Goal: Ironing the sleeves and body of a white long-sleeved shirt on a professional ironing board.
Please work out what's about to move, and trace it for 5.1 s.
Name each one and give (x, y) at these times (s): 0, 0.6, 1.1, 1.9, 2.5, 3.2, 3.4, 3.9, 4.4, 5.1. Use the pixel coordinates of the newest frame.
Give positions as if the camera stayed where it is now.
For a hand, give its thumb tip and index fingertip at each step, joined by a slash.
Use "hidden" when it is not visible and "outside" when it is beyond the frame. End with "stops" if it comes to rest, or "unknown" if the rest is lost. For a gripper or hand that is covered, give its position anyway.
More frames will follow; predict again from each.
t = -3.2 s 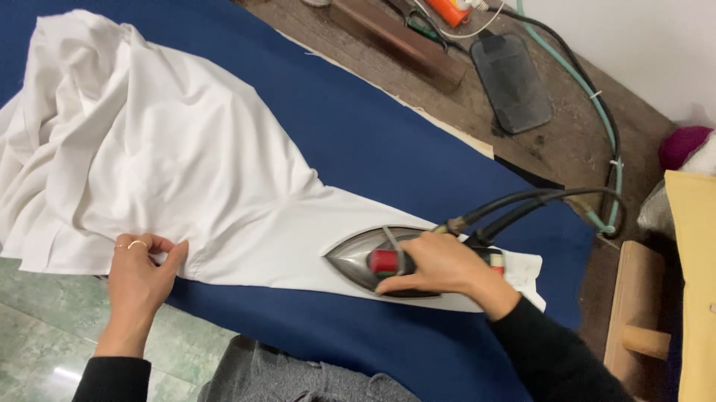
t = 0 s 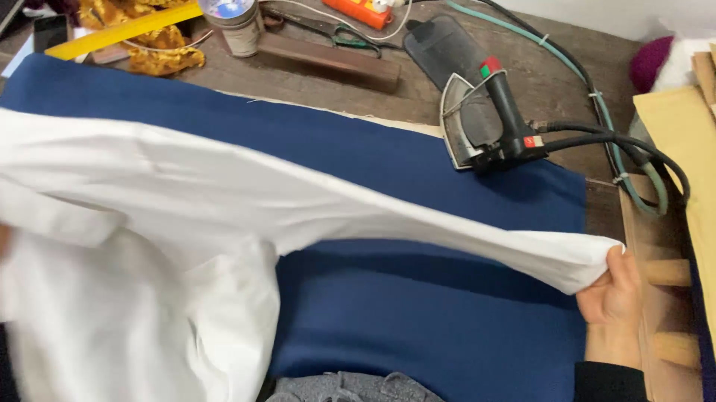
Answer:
white long-sleeved shirt: (196, 240) (217, 234) (224, 251) (229, 220) (231, 240) (234, 221) (230, 238) (227, 240) (231, 237) (230, 263)
left hand: outside/(24, 138) (133, 168)/(136, 164) (160, 199)/(166, 192) (102, 134)/(136, 139) (170, 172)/(189, 192) (159, 159)/(182, 164) (182, 187)/(195, 195) (169, 187)/(176, 184) (177, 190)/(181, 182) (261, 212)/(278, 196)
right hand: (612, 249)/(607, 247) (583, 256)/(577, 260) (553, 288)/(550, 285) (579, 241)/(576, 240) (546, 247)/(543, 250) (577, 225)/(573, 226) (553, 243)/(545, 250) (550, 246)/(546, 259) (549, 254)/(550, 263) (392, 255)/(389, 234)

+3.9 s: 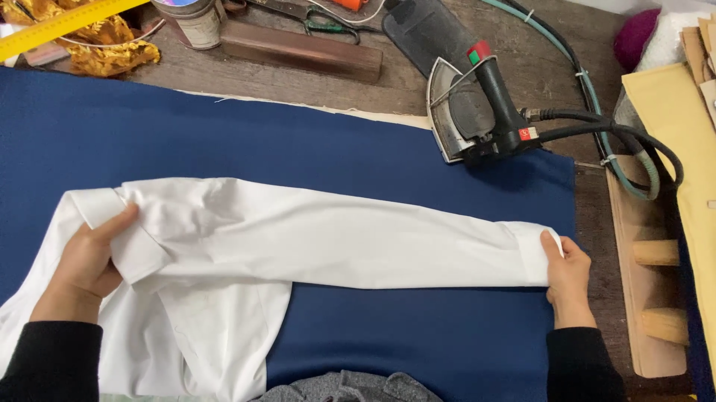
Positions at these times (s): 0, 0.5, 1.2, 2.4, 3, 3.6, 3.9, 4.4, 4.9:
white long-sleeved shirt: (213, 271) (217, 266) (218, 290) (194, 264) (194, 264) (171, 276) (159, 276) (179, 273) (196, 269)
steam iron with black handle: (475, 115) (475, 115) (475, 115) (475, 115) (473, 128) (416, 247) (356, 234) (292, 222) (283, 218)
left hand: (138, 207)/(145, 201) (148, 209)/(151, 197) (245, 221)/(263, 202) (276, 234)/(253, 197) (125, 242)/(101, 227) (141, 207)/(126, 214) (107, 212)/(104, 219) (119, 214)/(110, 227) (114, 213)/(110, 214)
right hand: (545, 233)/(541, 245) (544, 241)/(544, 249) (389, 256)/(385, 235) (521, 133)/(545, 107) (453, 96)/(481, 116) (389, 250)/(402, 250) (318, 239)/(343, 238) (254, 232)/(300, 216) (243, 233)/(283, 220)

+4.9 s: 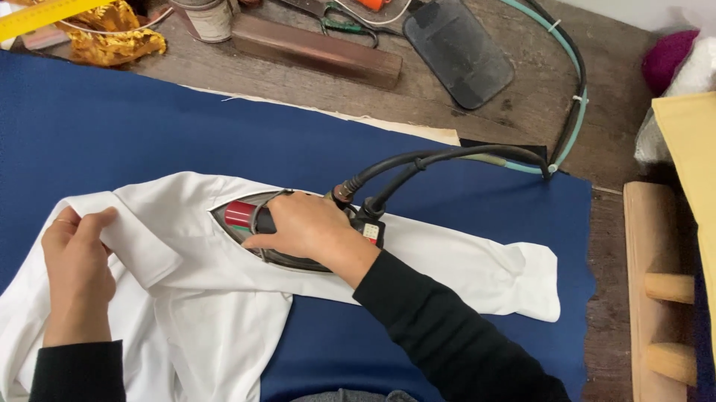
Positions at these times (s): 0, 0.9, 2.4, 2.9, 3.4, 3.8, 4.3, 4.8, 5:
white long-sleeved shirt: (190, 285) (164, 304) (162, 300) (177, 386) outside hidden hidden hidden hidden
steam iron with black handle: (285, 229) (435, 270) (477, 166) (500, 148) (456, 216) stops
left hand: (108, 213)/(103, 214) (101, 207)/(80, 242) (72, 229)/(79, 227) (8, 336)/(28, 337) outside unknown
right hand: (243, 247)/(285, 233) (414, 283)/(432, 283) (468, 137)/(493, 158) (495, 102)/(517, 124) (404, 101)/(407, 99) outside outside outside outside

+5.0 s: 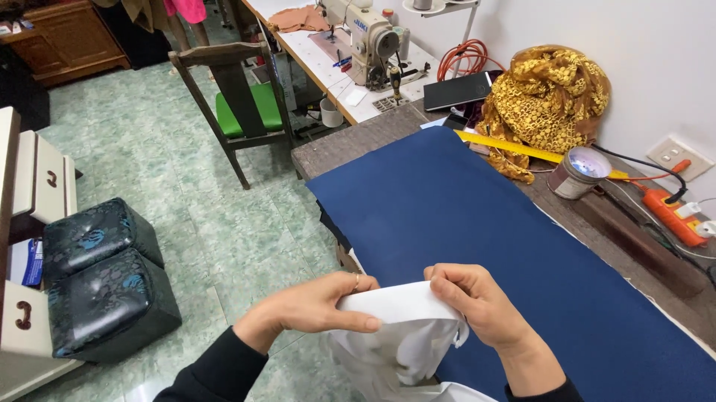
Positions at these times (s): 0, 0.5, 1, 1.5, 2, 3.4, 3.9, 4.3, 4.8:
white long-sleeved shirt: (394, 348) (397, 350) (394, 354) (398, 349) (371, 354) (248, 259) (388, 262) (434, 255) (483, 247)
left hand: (380, 324)/(373, 319) (397, 315)/(359, 317) (397, 316)/(359, 319) (398, 314)/(369, 328) (350, 248)/(349, 270) unknown
right hand: (431, 277)/(452, 307) (438, 284)/(461, 312) (438, 283)/(461, 309) (438, 274)/(459, 299) (443, 310)/(434, 311) (443, 299)/(438, 310) outside outside outside

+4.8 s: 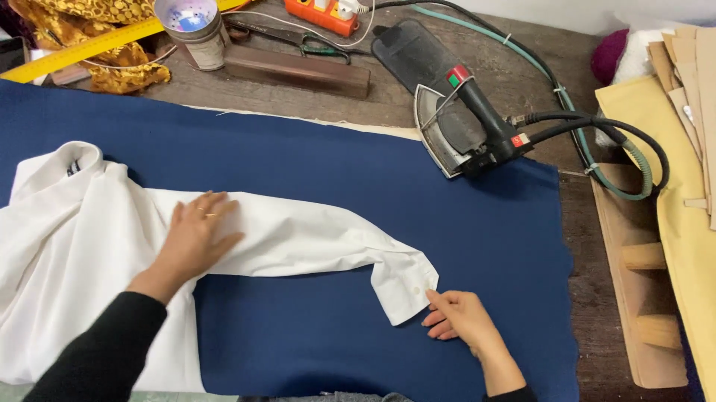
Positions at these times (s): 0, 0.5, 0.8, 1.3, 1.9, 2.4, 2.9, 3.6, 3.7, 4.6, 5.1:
white long-sleeved shirt: (123, 257) (112, 256) (81, 260) (94, 263) (114, 261) (119, 259) (114, 271) (115, 266) (113, 265) (91, 271) (82, 276)
steam iron with black handle: (464, 130) (464, 130) (464, 130) (464, 130) (464, 130) (472, 131) (462, 148) (405, 267) (400, 261) (382, 292) (385, 294)
left hand: (236, 235)/(231, 202) (257, 244)/(250, 234) (188, 200)/(184, 200) (262, 251)/(284, 229) (322, 276)/(332, 254) (336, 277)/(344, 255) (345, 268)/(349, 250) (339, 270)/(337, 268) (338, 270)/(336, 267) (276, 276)/(284, 254) (275, 249)/(271, 247)
right hand: (427, 288)/(429, 310) (416, 283)/(424, 294) (394, 265)/(401, 261) (332, 275)/(341, 281) (383, 220)/(372, 214) (491, 100)/(492, 111) (448, 110)/(466, 135) (369, 262)/(391, 260) (362, 256)/(386, 252) (345, 302)/(378, 305) (336, 297)/(371, 296)

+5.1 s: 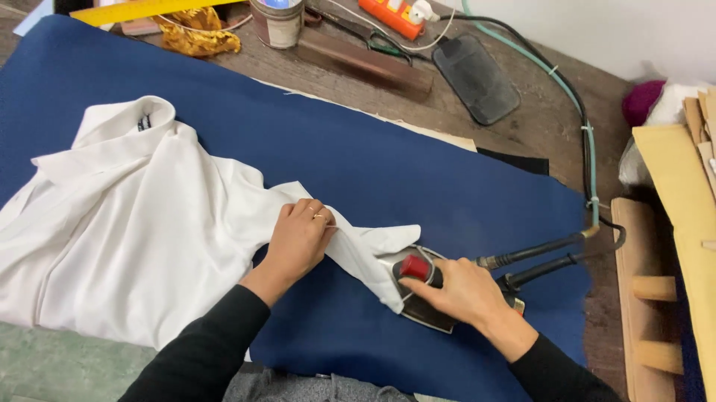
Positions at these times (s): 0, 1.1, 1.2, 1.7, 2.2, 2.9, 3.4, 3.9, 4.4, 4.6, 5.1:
white long-sleeved shirt: (151, 229) (159, 242) (155, 234) (170, 247) (189, 239) (205, 230) (193, 243) (212, 283) (214, 231) (215, 207) (194, 208)
steam iron with black handle: (434, 288) (509, 139) stops
left hand: (331, 231)/(327, 228) (346, 245)/(344, 240) (332, 239)/(337, 228) (167, 128)/(131, 103) (151, 138)/(138, 130) (147, 115)/(145, 124) unknown
right hand: (404, 283)/(430, 287) (515, 96)/(533, 117) (522, 107)/(543, 112) (400, 224)/(411, 216) (534, 256)/(538, 251) (522, 269)/(521, 266) (531, 276)/(532, 251) (594, 328)/(585, 313) (555, 250)/(538, 251) (536, 267)/(525, 265) (513, 280)/(518, 269)

